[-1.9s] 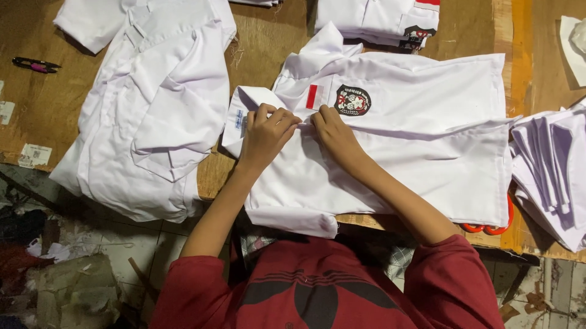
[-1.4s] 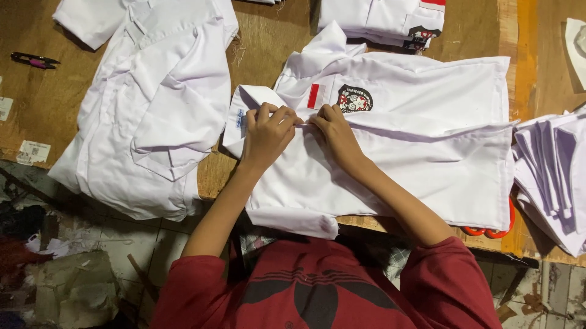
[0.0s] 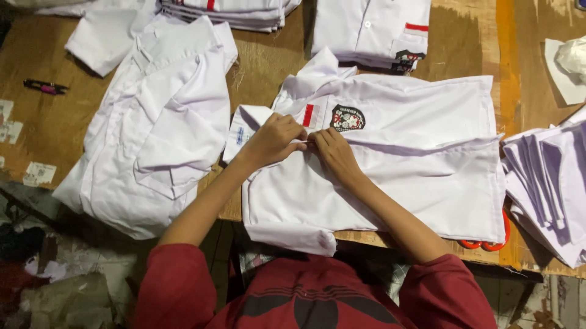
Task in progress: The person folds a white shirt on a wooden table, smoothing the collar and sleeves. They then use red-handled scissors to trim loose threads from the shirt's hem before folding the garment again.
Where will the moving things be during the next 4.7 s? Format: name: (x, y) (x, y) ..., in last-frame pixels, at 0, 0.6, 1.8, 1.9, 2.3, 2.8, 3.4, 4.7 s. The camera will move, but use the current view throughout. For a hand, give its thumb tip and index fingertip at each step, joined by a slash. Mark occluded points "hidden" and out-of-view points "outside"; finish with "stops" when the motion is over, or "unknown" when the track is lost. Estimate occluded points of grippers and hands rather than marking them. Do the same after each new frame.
left hand: (307, 149)/(304, 133) (301, 148)/(300, 142) (301, 144)/(300, 140) (302, 146)/(301, 140) (300, 142)/(296, 142) (338, 158)/(341, 143) (337, 146)/(335, 141) (338, 144)/(336, 140)
right hand: (309, 147)/(309, 140) (307, 144)/(307, 144) (307, 148)/(307, 148) (312, 145)/(312, 144) (374, 149)/(370, 147) (350, 152)/(348, 143) (345, 148)/(348, 144) (343, 148)/(345, 139)

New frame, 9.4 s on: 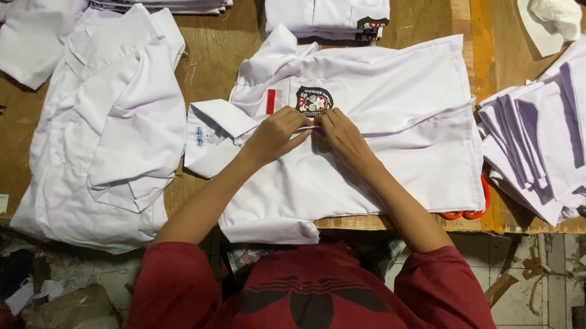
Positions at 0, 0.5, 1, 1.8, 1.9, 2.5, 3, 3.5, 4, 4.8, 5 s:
left hand: (310, 131)/(309, 125) (307, 130)/(306, 127) (307, 132)/(306, 133) (308, 129)/(311, 123) (308, 129)/(312, 124) (310, 130)/(320, 119) (303, 129)/(319, 114) (301, 130)/(322, 121) (351, 166)/(355, 143) (351, 165)/(360, 156) (347, 164)/(358, 154)
right hand: (322, 127)/(317, 122) (319, 130)/(316, 128) (317, 131)/(316, 129) (316, 134)/(315, 129) (316, 134)/(315, 130) (362, 136)/(352, 124) (423, 111)/(417, 106) (440, 115)/(431, 112) (366, 123)/(366, 121) (363, 128)/(358, 124) (362, 133)/(359, 130)

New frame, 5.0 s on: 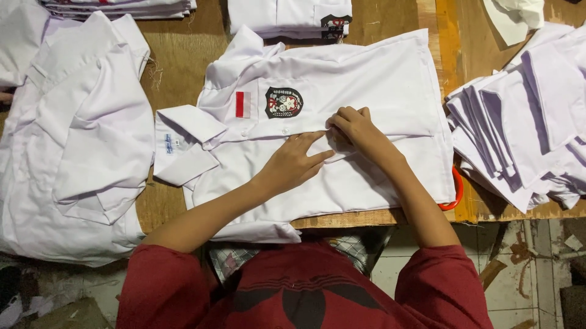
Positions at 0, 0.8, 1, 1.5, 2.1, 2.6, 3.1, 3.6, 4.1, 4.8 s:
left hand: (322, 162)/(332, 152) (321, 162)/(333, 152) (320, 162)/(333, 151) (321, 163)/(333, 151) (318, 133)/(323, 121) (321, 125)/(319, 121) (320, 127)/(319, 125) (321, 125)/(319, 123) (320, 125)/(320, 123) (322, 122)/(323, 115)
right hand: (336, 131)/(333, 128) (329, 129)/(331, 123) (331, 129)/(331, 125) (330, 135)/(328, 126) (336, 127)/(332, 120) (334, 127)/(331, 121) (332, 124)/(326, 121) stops

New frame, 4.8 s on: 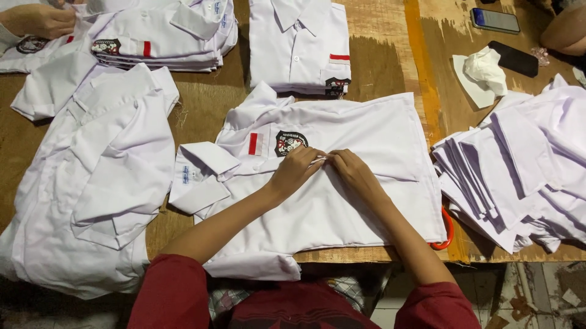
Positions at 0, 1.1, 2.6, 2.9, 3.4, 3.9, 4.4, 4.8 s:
right hand: (330, 165)/(328, 160) (420, 161)/(411, 143) (370, 164)/(368, 159) (376, 170)/(368, 160) (366, 159)/(366, 156) (365, 161)/(368, 158) (368, 165)/(365, 158) (367, 165)/(367, 160)

